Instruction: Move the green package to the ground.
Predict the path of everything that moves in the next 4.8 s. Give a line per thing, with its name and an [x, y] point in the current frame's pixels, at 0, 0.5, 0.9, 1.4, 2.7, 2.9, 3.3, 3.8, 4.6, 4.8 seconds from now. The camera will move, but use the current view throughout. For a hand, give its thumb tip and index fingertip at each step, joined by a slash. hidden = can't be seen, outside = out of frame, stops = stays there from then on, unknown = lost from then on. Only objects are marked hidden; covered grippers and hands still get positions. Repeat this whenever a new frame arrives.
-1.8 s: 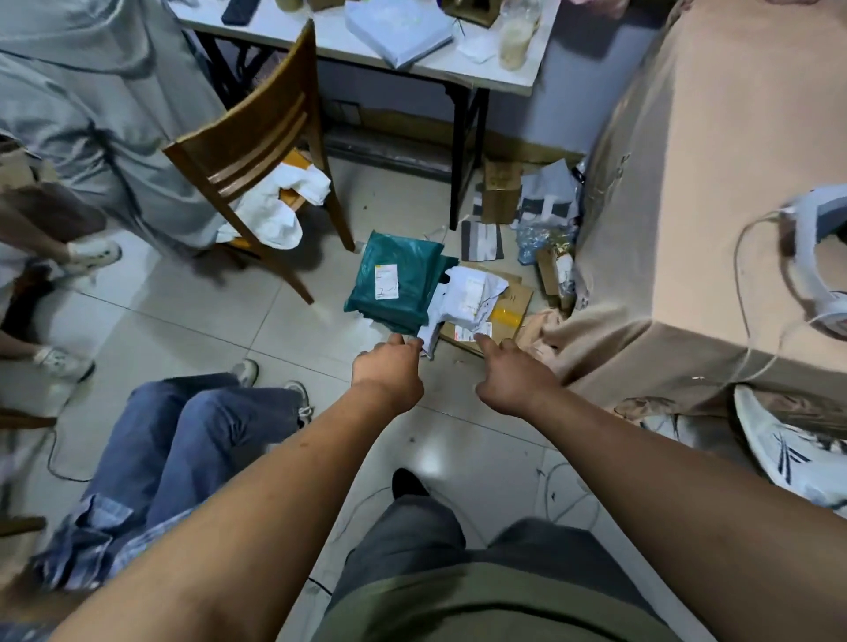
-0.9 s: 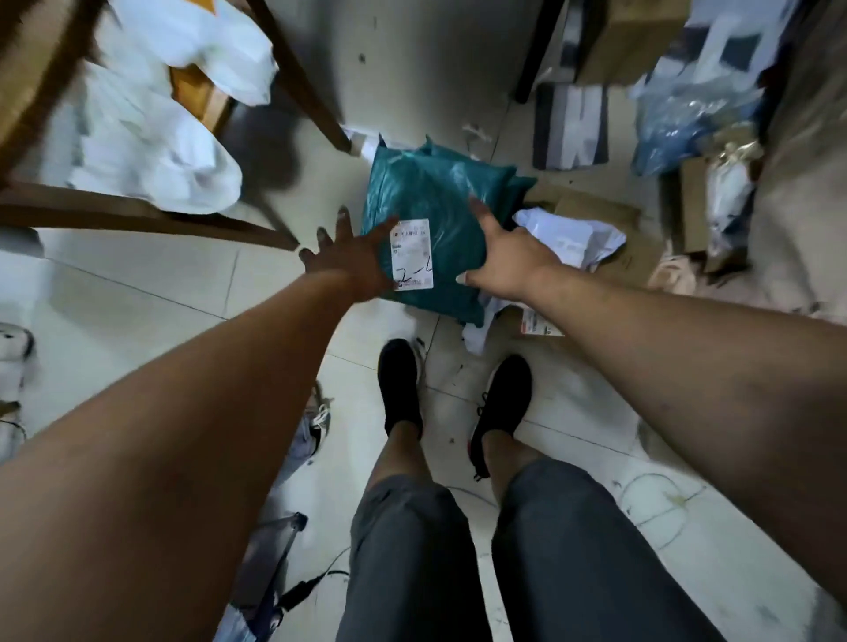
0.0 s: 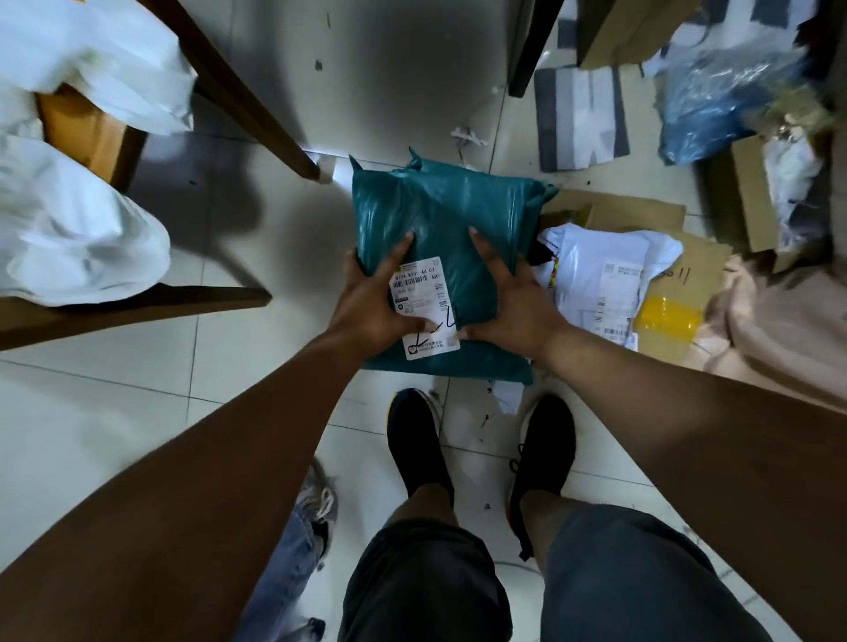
green package with handwritten label: [441, 271] [527, 270] outside outside outside outside outside outside outside outside
left hand: [431, 329]/[407, 233] [527, 400]/[517, 207] unknown
right hand: [453, 332]/[480, 226] [534, 410]/[648, 215] unknown

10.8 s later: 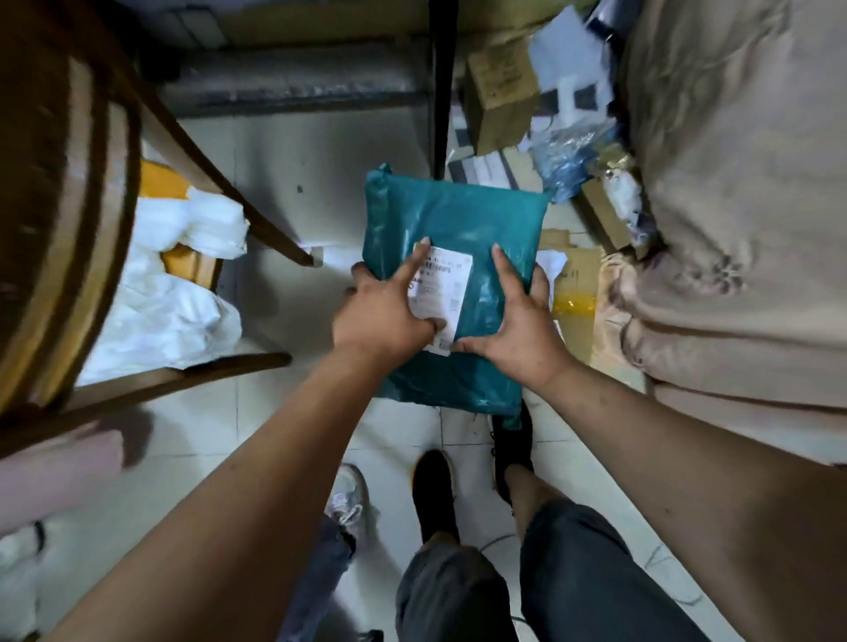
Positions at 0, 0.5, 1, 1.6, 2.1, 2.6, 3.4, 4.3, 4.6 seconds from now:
green package with printed label: [450, 294] [637, 378] outside outside outside outside outside outside outside
left hand: [440, 317]/[424, 238] [660, 451]/[679, 279] outside outside outside outside outside outside outside
right hand: [448, 347]/[501, 246] [669, 522]/[832, 328] outside outside outside outside outside outside outside

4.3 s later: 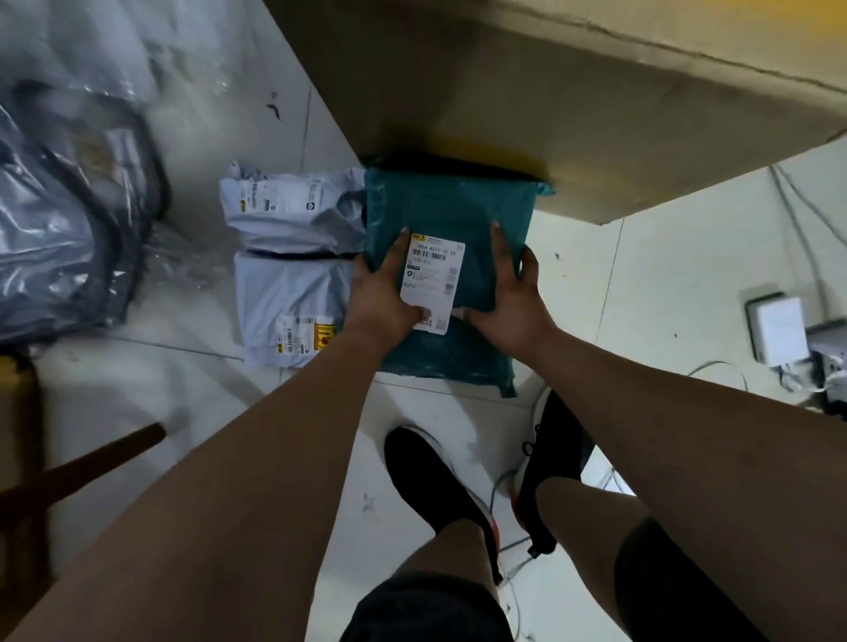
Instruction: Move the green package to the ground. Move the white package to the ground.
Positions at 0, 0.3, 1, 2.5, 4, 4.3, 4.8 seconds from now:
left hand: [423, 309]/[403, 228] [456, 327]/[447, 238] unknown
right hand: [453, 311]/[500, 222] [493, 311]/[533, 214] unknown

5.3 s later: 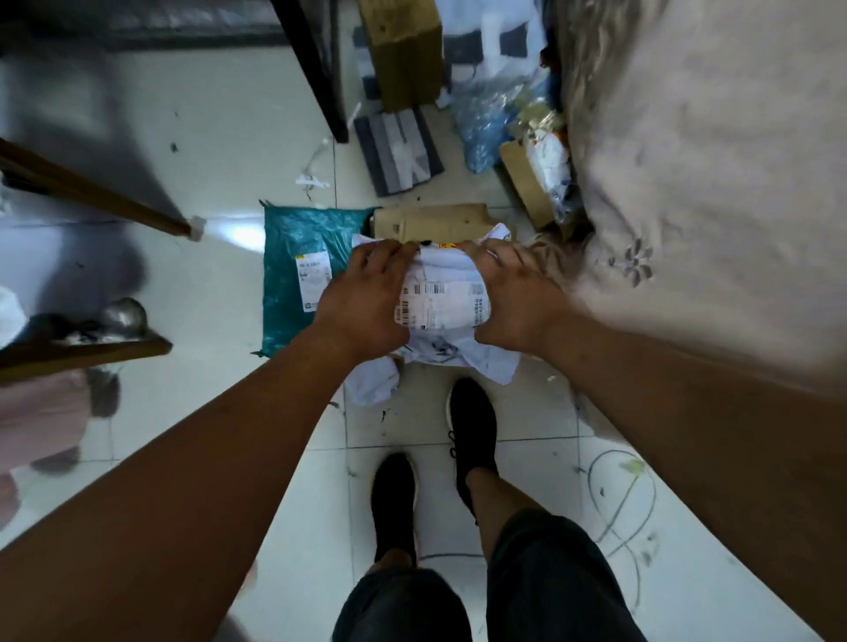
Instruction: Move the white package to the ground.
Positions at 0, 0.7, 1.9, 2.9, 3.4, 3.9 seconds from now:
crumpled white package: [439, 302] outside hidden outside outside outside
right hand: [479, 332]/[467, 243] outside unknown

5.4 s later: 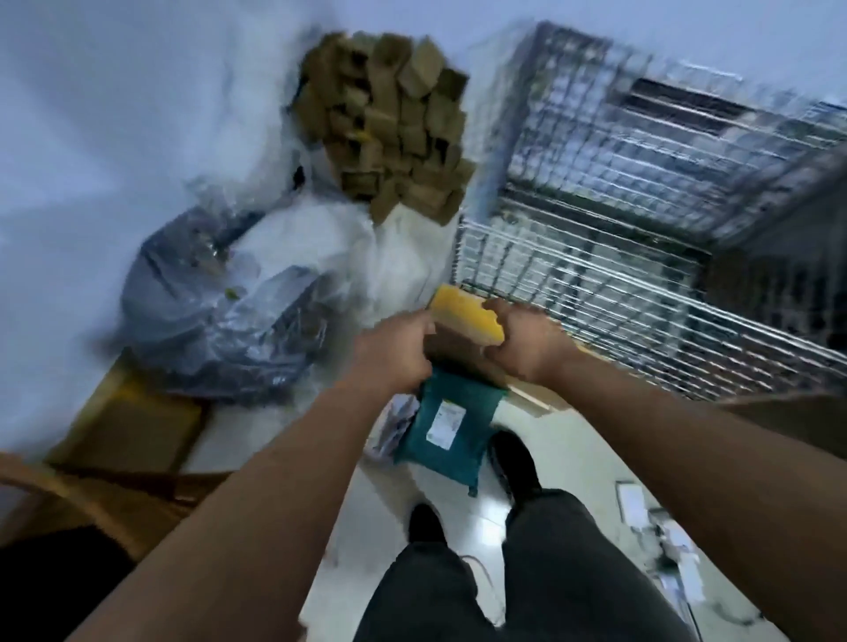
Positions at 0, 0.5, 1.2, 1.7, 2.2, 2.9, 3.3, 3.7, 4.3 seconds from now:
left hand: [421, 369]/[431, 341] [736, 452]/[773, 422] outside outside outside outside outside outside outside
right hand: [484, 351]/[487, 303] [838, 530]/outside outside outside outside outside outside outside outside

